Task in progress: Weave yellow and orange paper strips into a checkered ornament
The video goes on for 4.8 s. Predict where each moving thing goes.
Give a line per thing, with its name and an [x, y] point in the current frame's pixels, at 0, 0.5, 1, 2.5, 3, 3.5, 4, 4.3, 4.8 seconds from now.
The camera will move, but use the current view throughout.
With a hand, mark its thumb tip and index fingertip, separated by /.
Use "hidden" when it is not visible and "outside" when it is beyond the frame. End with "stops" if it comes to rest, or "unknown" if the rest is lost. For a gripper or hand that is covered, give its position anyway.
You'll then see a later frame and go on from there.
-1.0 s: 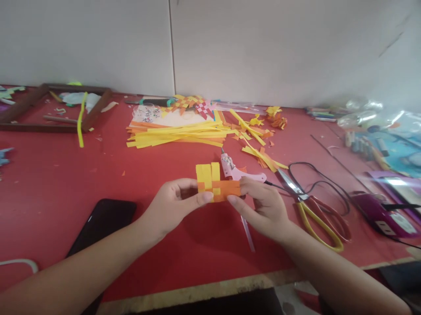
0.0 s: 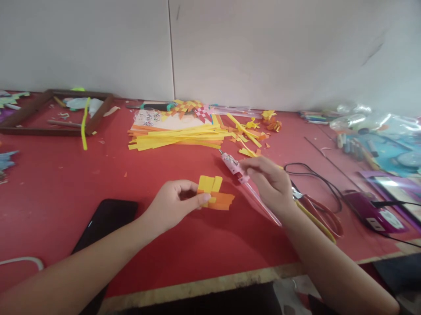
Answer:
woven yellow and orange paper piece: [213, 195] [220, 195] [220, 195] [214, 194] [217, 194] [213, 202] [218, 206] [211, 198] [212, 198]
left hand: [212, 196]/[208, 200] [200, 178]/[201, 183] [202, 182]/[202, 190] [211, 191]/[205, 182] [213, 194]/[203, 175] [212, 201]/[201, 187] [214, 205]/[206, 187] [210, 197]/[202, 182] [212, 199]/[206, 182]
right hand: [249, 170]/[235, 165] [223, 186]/[227, 194] [225, 186]/[225, 192] [216, 202]/[215, 205] [213, 207]/[225, 210] [219, 206]/[229, 210] [220, 195]/[223, 194] [238, 187]/[229, 188] [223, 200]/[219, 201]

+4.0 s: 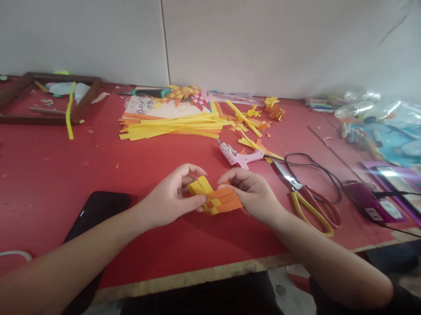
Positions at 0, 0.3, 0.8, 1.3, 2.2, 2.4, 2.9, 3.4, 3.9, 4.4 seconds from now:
woven yellow and orange paper piece: [214, 198] [207, 189] [209, 190] [209, 183] [197, 172] stops
pink hot glue gun: [236, 157] [236, 157] [236, 157] [236, 157] [242, 179] [243, 183] stops
left hand: [210, 197]/[202, 178] [207, 189]/[198, 173] [209, 191]/[202, 174] [211, 187]/[205, 176] [195, 173]/[188, 160] [195, 173]/[187, 162] [194, 175]/[188, 164] [194, 175]/[188, 165] stops
right hand: [217, 186]/[220, 186] [236, 178]/[226, 179] [220, 192]/[216, 193] [211, 208]/[210, 204] unknown

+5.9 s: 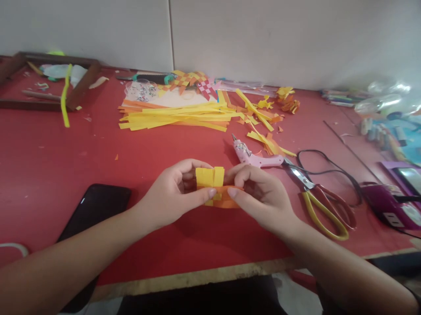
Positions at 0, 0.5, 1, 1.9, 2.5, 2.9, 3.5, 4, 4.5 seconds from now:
woven yellow and orange paper piece: [216, 188] [215, 189] [211, 188] [207, 179] [211, 185] [214, 190] [212, 191] [202, 169] [199, 163]
pink hot glue gun: [251, 158] [251, 158] [251, 158] [251, 158] [251, 158] [251, 158] [251, 158] [248, 158] [271, 181]
left hand: [220, 190]/[212, 174] [220, 195]/[211, 175] [218, 195]/[207, 180] [214, 177]/[210, 165] [208, 181]/[215, 174] [211, 194]/[219, 177] [216, 187]/[211, 180] [196, 164]/[187, 158] [197, 163]/[186, 155]
right hand: [230, 188]/[240, 195] [226, 191]/[237, 188] [220, 194]/[228, 184] [223, 198]/[214, 199] [226, 195]/[215, 196] [224, 191]/[220, 192] [241, 173]/[235, 170] [266, 166]/[253, 149] [256, 183]/[253, 179]

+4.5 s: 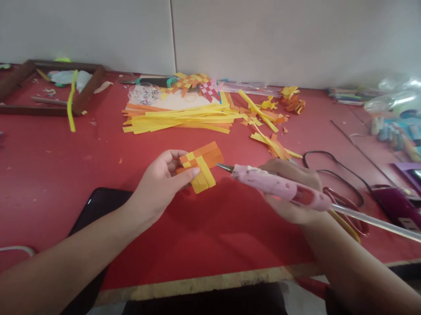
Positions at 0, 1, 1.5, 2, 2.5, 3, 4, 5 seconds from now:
woven yellow and orange paper piece: [201, 166] [201, 168] [201, 168] [201, 168] [211, 179] [214, 182] [215, 189] [211, 191]
pink hot glue gun: [276, 186] [259, 186] [259, 185] [259, 177] [250, 167] [244, 160] stops
left hand: [200, 167]/[189, 159] [204, 169]/[191, 160] [205, 170]/[192, 159] [203, 168]/[190, 158] [207, 180]/[204, 162] [218, 185]/[209, 175] [221, 195]/[215, 184] [223, 198]/[212, 182]
right hand: [260, 187]/[257, 183] [253, 188]/[252, 189] [256, 188]/[256, 189] [260, 178]/[254, 172] [270, 168]/[258, 156] [235, 189]/[240, 165] [225, 193]/[233, 175] [228, 189]/[238, 175]

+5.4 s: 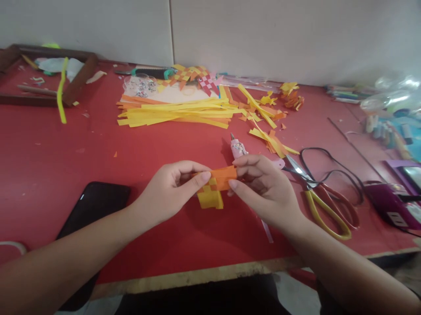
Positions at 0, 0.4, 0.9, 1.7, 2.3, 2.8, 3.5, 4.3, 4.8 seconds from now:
woven yellow and orange paper piece: [214, 185] [222, 192] [224, 190] [225, 174] [222, 172] [217, 167] [213, 175] [219, 216] [217, 203]
pink hot glue gun: [243, 154] [243, 154] [243, 154] [243, 154] [247, 159] [283, 150] [246, 168] [246, 164] [246, 164]
left hand: [217, 177]/[215, 179] [220, 187]/[221, 177] [218, 190]/[216, 191] [220, 185]/[213, 188] [213, 176]/[210, 175] [205, 163]/[202, 165] [203, 163]/[199, 174] [215, 205]/[209, 211] [216, 195]/[212, 202]
right hand: [228, 181]/[233, 168] [232, 175]/[229, 180] [232, 183]/[232, 190] [226, 192]/[222, 198] [270, 172]/[255, 157] [272, 163]/[271, 157] [267, 173]/[255, 152] [219, 200]/[222, 190] [222, 193]/[222, 185]

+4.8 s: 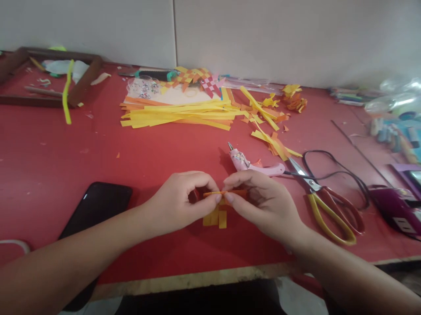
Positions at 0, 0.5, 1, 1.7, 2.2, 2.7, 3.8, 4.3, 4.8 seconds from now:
woven yellow and orange paper piece: [219, 205] [225, 198] [231, 213] [230, 191] [220, 177] [218, 171] [220, 174] [220, 174] [215, 173]
pink hot glue gun: [249, 167] [249, 167] [249, 167] [249, 167] [259, 156] hidden [278, 187] [277, 187] [278, 191]
left hand: [218, 197]/[214, 204] [218, 191]/[222, 197] [219, 201]/[223, 209] [205, 184]/[219, 191] [199, 174]/[208, 179] [198, 175]/[210, 178] [203, 181]/[219, 185] [205, 181]/[218, 186] [199, 178]/[210, 176]
right hand: [224, 195]/[224, 187] [231, 192]/[230, 191] [229, 200]/[232, 198] [270, 178]/[258, 157] [269, 169]/[259, 154] unknown

